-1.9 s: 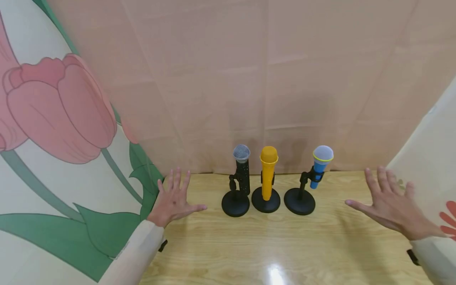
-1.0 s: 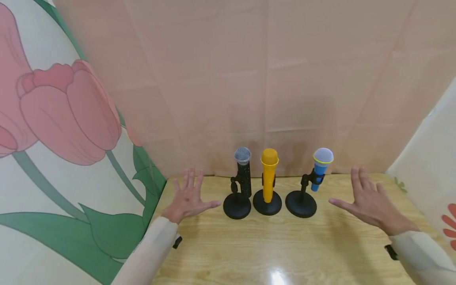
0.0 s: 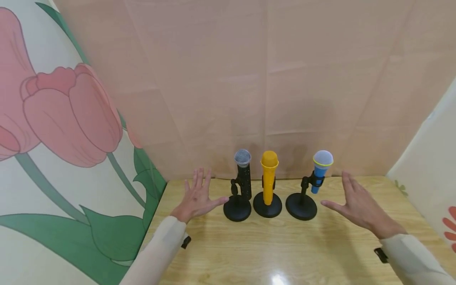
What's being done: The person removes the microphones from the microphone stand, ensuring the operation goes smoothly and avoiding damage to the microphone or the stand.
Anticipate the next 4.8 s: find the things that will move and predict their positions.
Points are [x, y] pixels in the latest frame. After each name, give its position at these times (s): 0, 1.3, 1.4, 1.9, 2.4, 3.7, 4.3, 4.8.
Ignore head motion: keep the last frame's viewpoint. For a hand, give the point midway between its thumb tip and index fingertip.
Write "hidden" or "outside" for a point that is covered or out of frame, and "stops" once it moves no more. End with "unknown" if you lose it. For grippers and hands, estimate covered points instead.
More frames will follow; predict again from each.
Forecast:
black microphone with silver mesh head: [244, 174] [244, 174] [244, 174] [244, 174] [244, 174] [244, 174] [243, 178] [244, 183]
black microphone stand with ring clip: [237, 200] [237, 200] [237, 200] [237, 200] [237, 200] [237, 200] [235, 205] [236, 210]
left hand: [227, 182] [235, 178] unknown
right hand: [343, 186] [315, 184] [312, 184] [301, 184] [290, 186] [272, 186] [271, 186] [265, 185]

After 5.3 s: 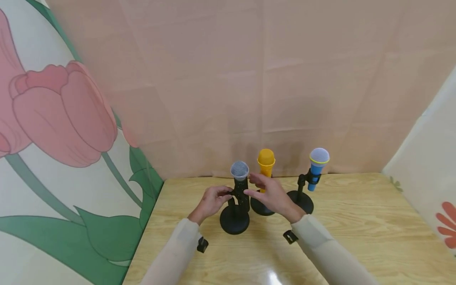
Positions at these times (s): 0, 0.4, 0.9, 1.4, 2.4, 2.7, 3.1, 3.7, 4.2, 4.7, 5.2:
right hand: [255, 183] [251, 182] [247, 183] [246, 181] [245, 179] [244, 178] stops

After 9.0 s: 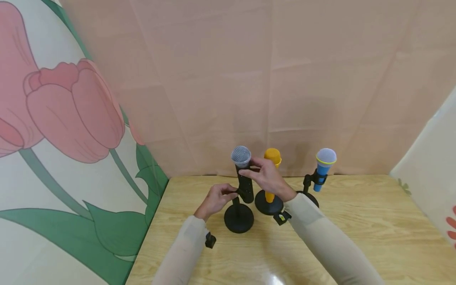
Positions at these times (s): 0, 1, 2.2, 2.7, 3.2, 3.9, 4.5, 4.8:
black microphone with silver mesh head: [244, 173] [244, 171] [244, 170] [244, 169] [244, 168] [244, 165] [245, 162] [246, 161]
right hand: [248, 166] [248, 164] [248, 162] [249, 162] [248, 160] [249, 157] [251, 153] [252, 152]

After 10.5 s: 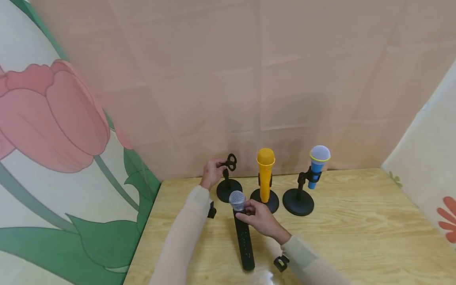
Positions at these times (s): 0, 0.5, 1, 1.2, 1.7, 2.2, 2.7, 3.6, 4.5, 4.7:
black microphone stand with ring clip: [228, 180] [222, 177] stops
left hand: [235, 164] [228, 162] [225, 161] [224, 161] [225, 160] [224, 163] [224, 165] [230, 178] [247, 181] [250, 179]
right hand: [246, 211] [246, 208] [244, 208] [245, 209] [242, 213] [245, 212] [243, 212] [247, 211] [256, 212] [261, 211]

